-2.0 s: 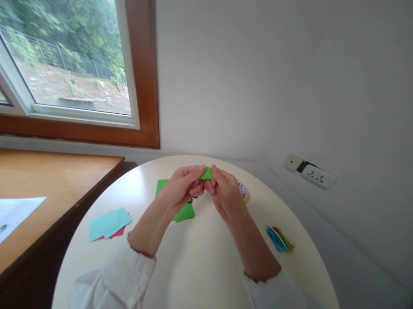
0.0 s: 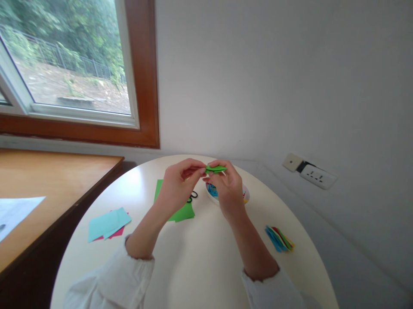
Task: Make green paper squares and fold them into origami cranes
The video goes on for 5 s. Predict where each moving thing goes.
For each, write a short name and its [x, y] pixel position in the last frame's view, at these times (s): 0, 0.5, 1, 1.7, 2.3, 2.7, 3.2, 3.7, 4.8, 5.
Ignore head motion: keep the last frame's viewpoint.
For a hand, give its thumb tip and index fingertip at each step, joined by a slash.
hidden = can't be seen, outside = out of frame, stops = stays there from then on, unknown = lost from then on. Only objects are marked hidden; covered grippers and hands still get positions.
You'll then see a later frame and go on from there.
small folded green origami paper: [216, 169] [214, 170] [215, 169] [216, 172] [215, 171] [217, 171] [218, 171] [221, 172] [226, 172] [226, 172]
left hand: [208, 171]/[208, 171] [203, 170]/[207, 170] [206, 172]/[208, 172] [212, 175]/[206, 178] [208, 176]/[204, 178] [211, 173]/[203, 176] [208, 175]/[205, 176] [213, 172]/[205, 176] [219, 171]/[206, 174] [219, 171]/[207, 173]
right hand: [208, 171]/[211, 167] [208, 169]/[209, 167] [211, 167]/[210, 168] [210, 168]/[209, 170] [209, 168]/[210, 171] [213, 167]/[212, 169] [213, 167]/[212, 169] [215, 167]/[213, 169] [220, 167]/[220, 168] [220, 168]/[221, 167]

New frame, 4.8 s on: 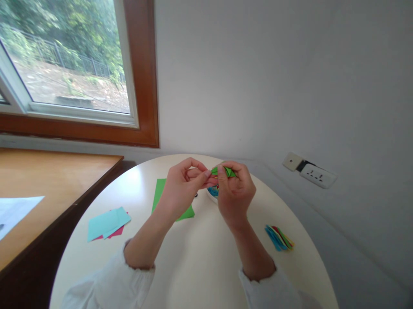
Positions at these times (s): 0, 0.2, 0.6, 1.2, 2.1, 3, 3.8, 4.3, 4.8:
small folded green origami paper: [226, 172] [226, 172] [227, 172] [225, 172] [225, 172] [224, 173] [207, 164] [200, 169] [201, 165]
left hand: [219, 171]/[206, 174] [220, 170]/[207, 172] [221, 171]/[207, 172] [219, 173]/[213, 173] [216, 175]/[214, 174] [218, 174]/[212, 176] [203, 168]/[202, 172] [202, 169]/[208, 166] [198, 167]/[203, 168]
right hand: [220, 166]/[220, 167] [221, 167]/[221, 166] [221, 166]/[221, 167] [217, 167]/[216, 168] [217, 167]/[217, 167] [214, 168]/[213, 168] [214, 169]/[206, 166] [209, 170]/[206, 165] [208, 172]/[204, 169]

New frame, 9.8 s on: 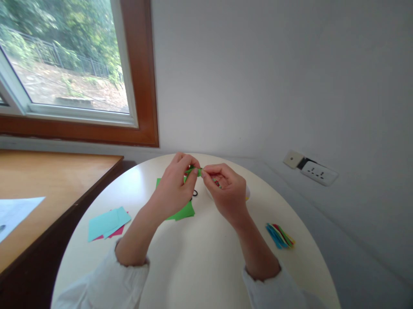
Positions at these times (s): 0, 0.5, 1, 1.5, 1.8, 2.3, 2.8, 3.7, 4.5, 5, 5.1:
small folded green origami paper: [196, 171] [196, 172] [198, 172] [198, 172] [198, 172] [198, 173] [196, 173] [205, 168] [206, 164] [209, 162] [210, 161]
left hand: [195, 168]/[199, 172] [195, 169]/[197, 173] [194, 169]/[197, 174] [194, 170]/[197, 173] [195, 170]/[198, 174] [195, 170]/[198, 174] [197, 170]/[200, 173] [201, 171]/[200, 175] [203, 169]/[199, 169] [207, 170]/[202, 165] [207, 171]/[203, 165]
right hand: [204, 174]/[202, 175] [203, 172]/[202, 173] [205, 170]/[204, 169] [206, 169]/[203, 167] [207, 169]/[204, 168] [205, 170]/[203, 166] [203, 172]/[203, 164] [206, 169]/[209, 161] [208, 167]/[210, 165] [212, 168]/[206, 169] [212, 168]/[205, 168]

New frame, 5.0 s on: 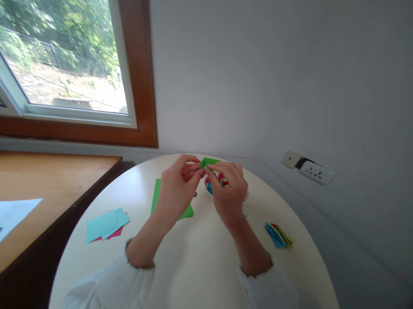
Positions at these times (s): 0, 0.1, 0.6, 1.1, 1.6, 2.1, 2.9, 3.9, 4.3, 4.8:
small folded green origami paper: [208, 162] [208, 161] [208, 160] [207, 158] [211, 164] [207, 167] [203, 170] [207, 173] [207, 173] [210, 172]
left hand: [206, 171]/[201, 166] [206, 171]/[202, 165] [204, 170]/[202, 163] [204, 169]/[201, 162] [204, 174]/[204, 162] [199, 176]/[204, 161] [202, 171]/[202, 165] [199, 171]/[203, 174] stops
right hand: [210, 168]/[205, 169] [211, 168]/[204, 169] [209, 168]/[197, 163] [210, 169]/[195, 163] [213, 164]/[220, 161] [212, 166]/[210, 170] [208, 168]/[207, 176] [211, 163]/[205, 166] [202, 171]/[205, 169] [203, 169]/[206, 169]

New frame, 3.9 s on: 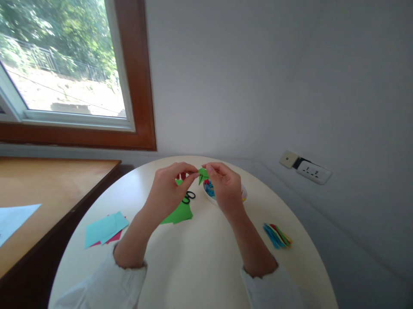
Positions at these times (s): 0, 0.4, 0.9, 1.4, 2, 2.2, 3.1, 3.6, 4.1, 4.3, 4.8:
left hand: [196, 174]/[199, 176] [194, 171]/[196, 176] [195, 172]/[198, 175] [199, 174]/[199, 176] [197, 176]/[194, 178] [197, 177]/[195, 178] [197, 177]/[193, 178] [197, 175]/[190, 175] [193, 173]/[191, 172] stops
right hand: [207, 166]/[202, 168] [198, 173]/[202, 171] [198, 171]/[202, 171] [201, 170]/[203, 173] [201, 173]/[201, 176] [201, 173]/[202, 176] [201, 175]/[202, 177] [201, 175]/[201, 178] [200, 175]/[200, 178] [198, 175]/[199, 178] [198, 177]/[197, 179]

